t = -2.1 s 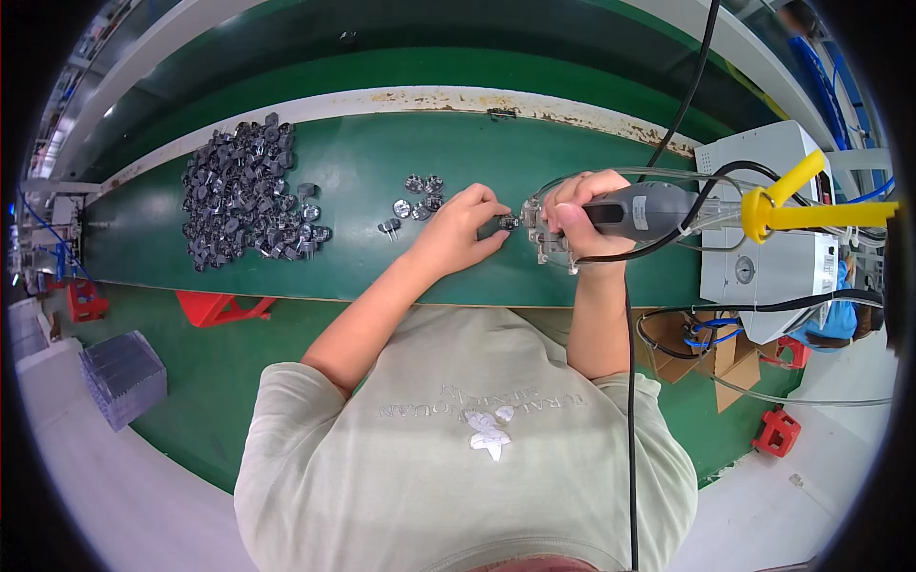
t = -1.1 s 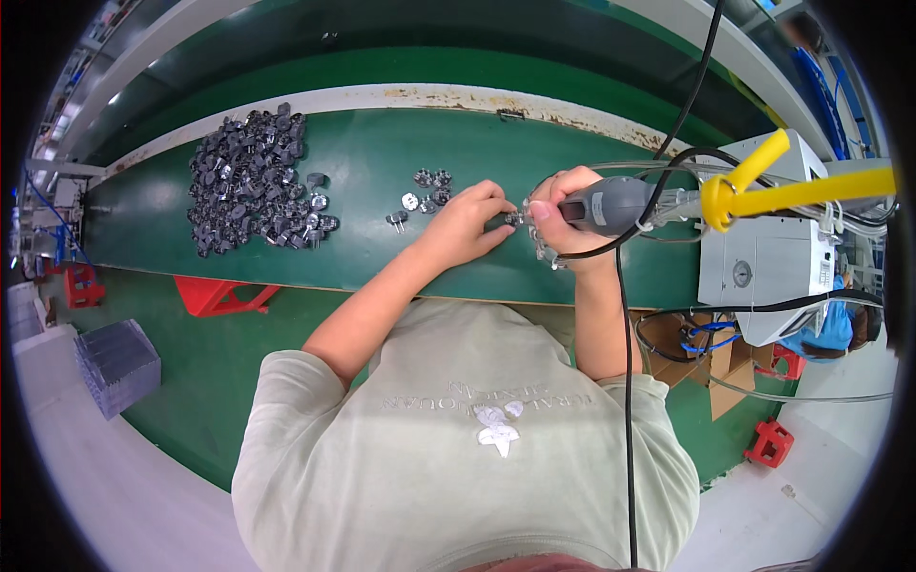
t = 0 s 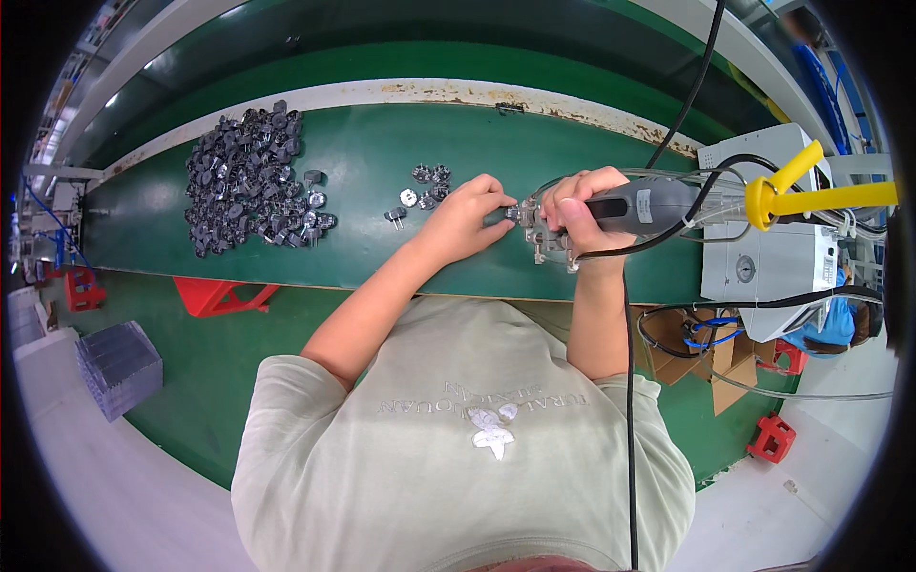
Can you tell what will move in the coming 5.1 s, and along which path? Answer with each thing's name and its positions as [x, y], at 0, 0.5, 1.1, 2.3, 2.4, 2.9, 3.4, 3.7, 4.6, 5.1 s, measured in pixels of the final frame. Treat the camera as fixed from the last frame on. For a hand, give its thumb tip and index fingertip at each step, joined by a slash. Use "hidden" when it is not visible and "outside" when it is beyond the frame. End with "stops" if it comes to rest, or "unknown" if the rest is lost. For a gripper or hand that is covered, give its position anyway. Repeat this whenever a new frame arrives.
gray electric screwdriver: [633, 206] [599, 199] [639, 176] [666, 216] [666, 215] [659, 211] [643, 204] [640, 206] [647, 206] [638, 209]
small black plug insert: [512, 213] [508, 213] [455, 67] [400, 59] stops
small black plug insert: hidden hidden hidden [533, 217] [532, 216] [525, 211] [520, 210] [520, 207] [504, 224] [503, 224]
left hand: [507, 225]/[513, 204] [506, 226]/[510, 208] [456, 83]/[453, 65] [508, 228]/[516, 206] [508, 229]/[516, 207] [506, 225]/[506, 207] stops
right hand: [551, 205]/[576, 197] [514, 206]/[536, 198] [548, 172]/[572, 182] [585, 205]/[609, 202] [584, 204]/[609, 201] [578, 203]/[604, 197] [563, 199]/[590, 191] [561, 201]/[589, 193] [551, 206]/[582, 196] [554, 207]/[580, 201]

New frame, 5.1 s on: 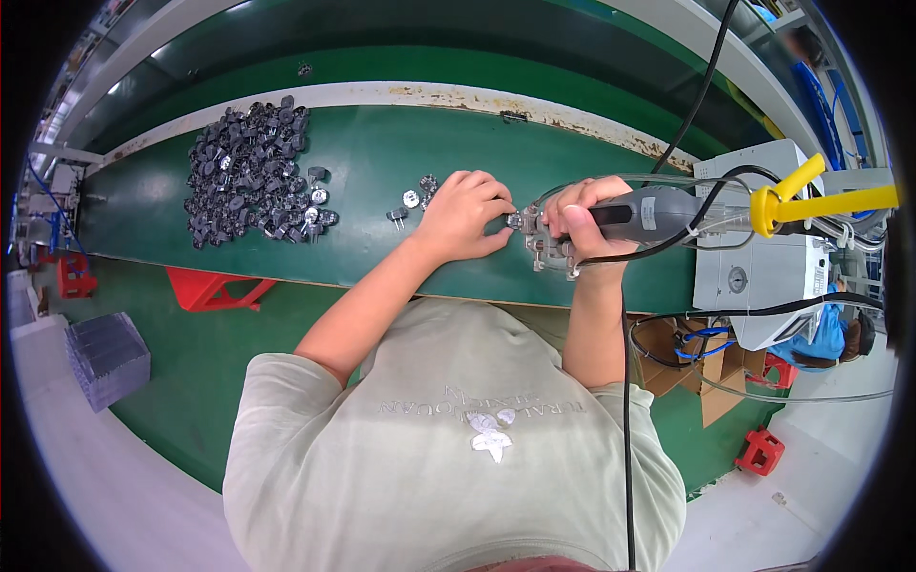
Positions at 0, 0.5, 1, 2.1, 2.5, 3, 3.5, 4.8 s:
gray electric screwdriver: [637, 214] [626, 214] [625, 214] [661, 220] [645, 214] [667, 236] [660, 230] [625, 207]
small black plug insert: [514, 220] [507, 219] [506, 219] [495, 114] [461, 14] stops
small black plug insert: hidden hidden hidden [473, 208] [477, 204] [520, 229] stops
left hand: [504, 229]/[509, 213] [507, 229]/[508, 214] [505, 230]/[507, 212] [481, 128]/[478, 112] [461, 222]/[474, 194] [505, 243]/[516, 220] [511, 242]/[536, 198] [507, 238]/[512, 219]
right hand: [557, 210]/[582, 206] [549, 212]/[574, 205] [546, 213]/[571, 205] [574, 209]/[605, 203] [569, 207]/[597, 204] [585, 228]/[611, 221] [579, 224]/[605, 216] [545, 204]/[566, 204]

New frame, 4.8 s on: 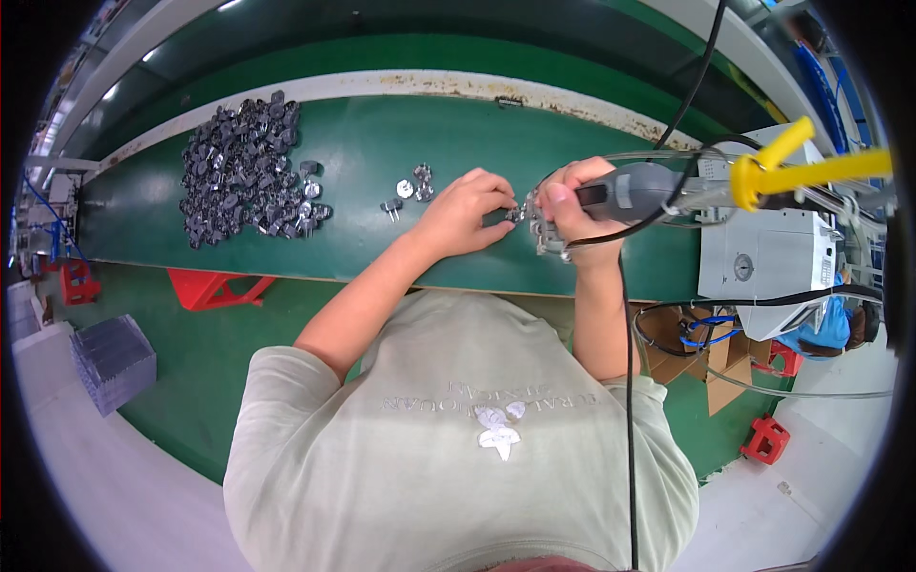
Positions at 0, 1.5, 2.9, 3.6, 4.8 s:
gray electric screwdriver: [625, 192] [631, 208] [635, 198] [661, 217] [635, 217]
small black plug insert: [514, 214] [500, 221] [288, 18] stops
small black plug insert: hidden hidden [425, 160] [499, 219] [506, 219]
left hand: [505, 226]/[510, 207] [506, 225]/[510, 207] [436, 180]/[439, 161] [502, 228]/[511, 200] [503, 232]/[522, 200]
right hand: [542, 190]/[563, 190] [548, 206]/[574, 200] [554, 197]/[587, 188] [576, 207]/[602, 204] [548, 206]/[572, 200]

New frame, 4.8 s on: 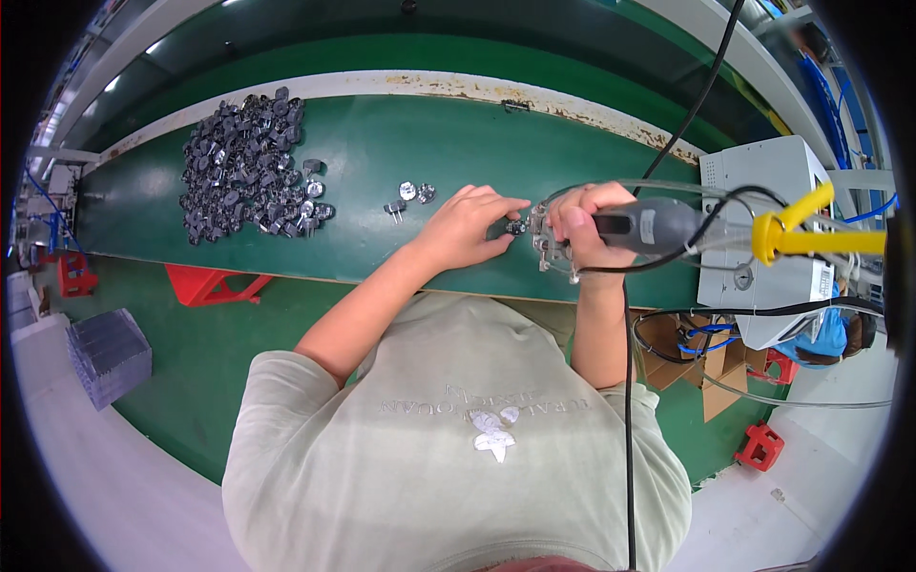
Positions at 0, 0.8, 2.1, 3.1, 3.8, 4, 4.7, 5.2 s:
gray electric screwdriver: [640, 226] [651, 233] [664, 232] [668, 232] [657, 231] [651, 230] [633, 223] [663, 255]
small black plug insert: [515, 226] [514, 234] [504, 228] [434, 16] stops
small black plug insert: [426, 193] [426, 193] [426, 193] [503, 222] [518, 229] stops
left hand: [506, 237]/[525, 205] [507, 235]/[525, 201] [498, 215]/[521, 183] [502, 234]/[502, 208] [509, 240]/[525, 209] [507, 238]/[518, 211] [508, 238]/[513, 220] [507, 239]/[512, 220]
right hand: [554, 213]/[578, 207] [563, 228]/[592, 217] [570, 230]/[607, 211] [585, 220]/[614, 211] [579, 220]/[607, 212] [573, 217]/[603, 211] [552, 211]/[579, 205] [571, 235]/[605, 226]

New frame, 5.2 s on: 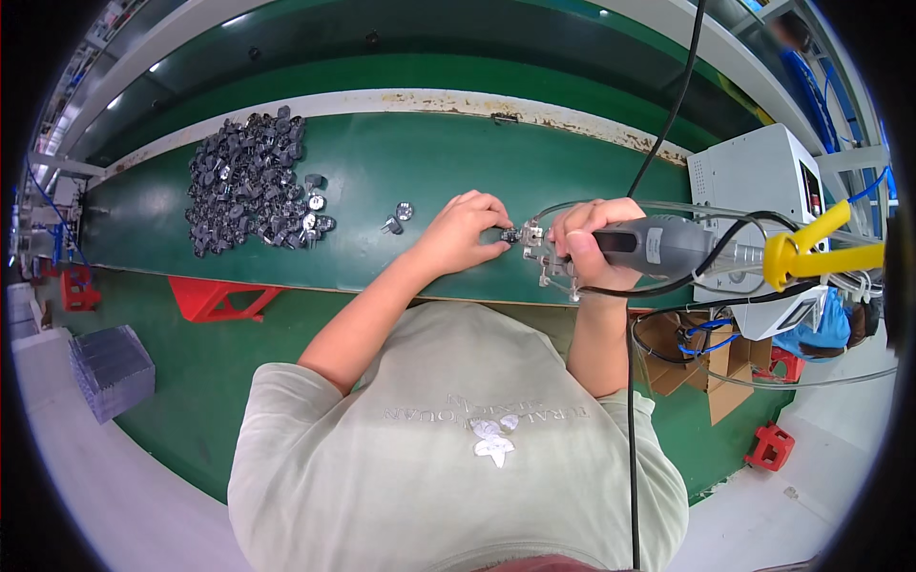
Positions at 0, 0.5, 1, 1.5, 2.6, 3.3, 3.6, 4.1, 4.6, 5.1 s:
gray electric screwdriver: [647, 246] [638, 235] [606, 238] [668, 240] [649, 233] [649, 235] [643, 230] [638, 226] [603, 214] [642, 233]
small black plug insert: [510, 235] [507, 235] [503, 235] [474, 119] [381, 64] stops
small black plug insert: [404, 212] [404, 212] [404, 212] [404, 212] [500, 233] stops
right hand: [557, 233]/[589, 223] [558, 228]/[582, 222] [523, 229]/[546, 225] [582, 217]/[612, 210] [568, 226]/[593, 217] [571, 227]/[594, 219] [564, 223]/[588, 215] [562, 218]/[582, 213] [524, 215]/[550, 208] [568, 226]/[583, 221]

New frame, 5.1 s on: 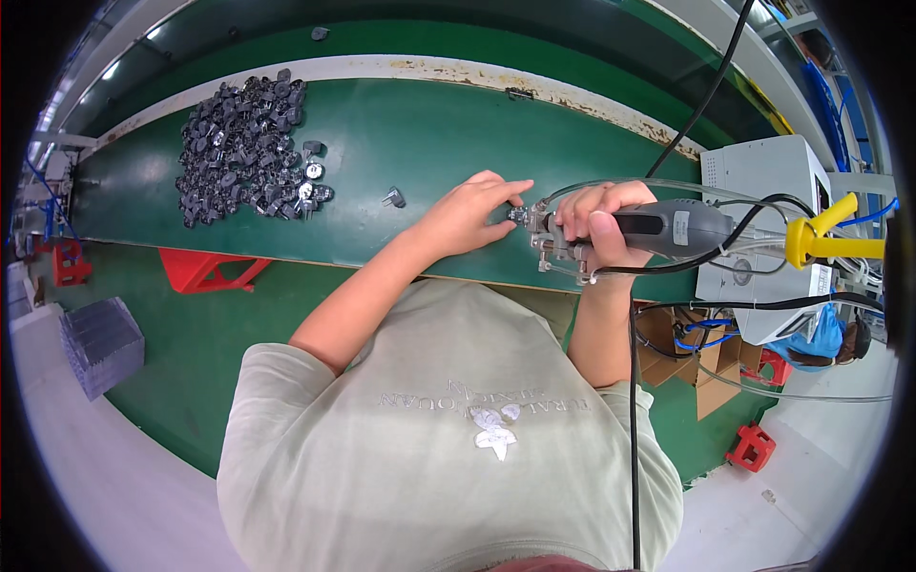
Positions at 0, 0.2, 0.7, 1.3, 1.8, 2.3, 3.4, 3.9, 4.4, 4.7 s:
gray electric screwdriver: [666, 229] [659, 227] [649, 226] [665, 233] [681, 255] [677, 255] [660, 248] [659, 249] [666, 233] [662, 238]
left hand: [508, 224]/[534, 185] [508, 224]/[534, 185] [508, 224]/[534, 185] [511, 224]/[530, 188] [506, 227]/[508, 219] [502, 224]/[496, 220] [503, 225]/[495, 222] [504, 228]/[499, 224] [508, 226]/[519, 197] [505, 225]/[519, 202]
right hand: [590, 213]/[605, 210] [584, 212]/[600, 209] [572, 213]/[591, 209] [582, 220]/[604, 212] [617, 242]/[625, 229] [608, 241]/[621, 228] [580, 237]/[601, 224] [574, 241]/[597, 226] [588, 221]/[608, 212] [592, 224]/[601, 216]

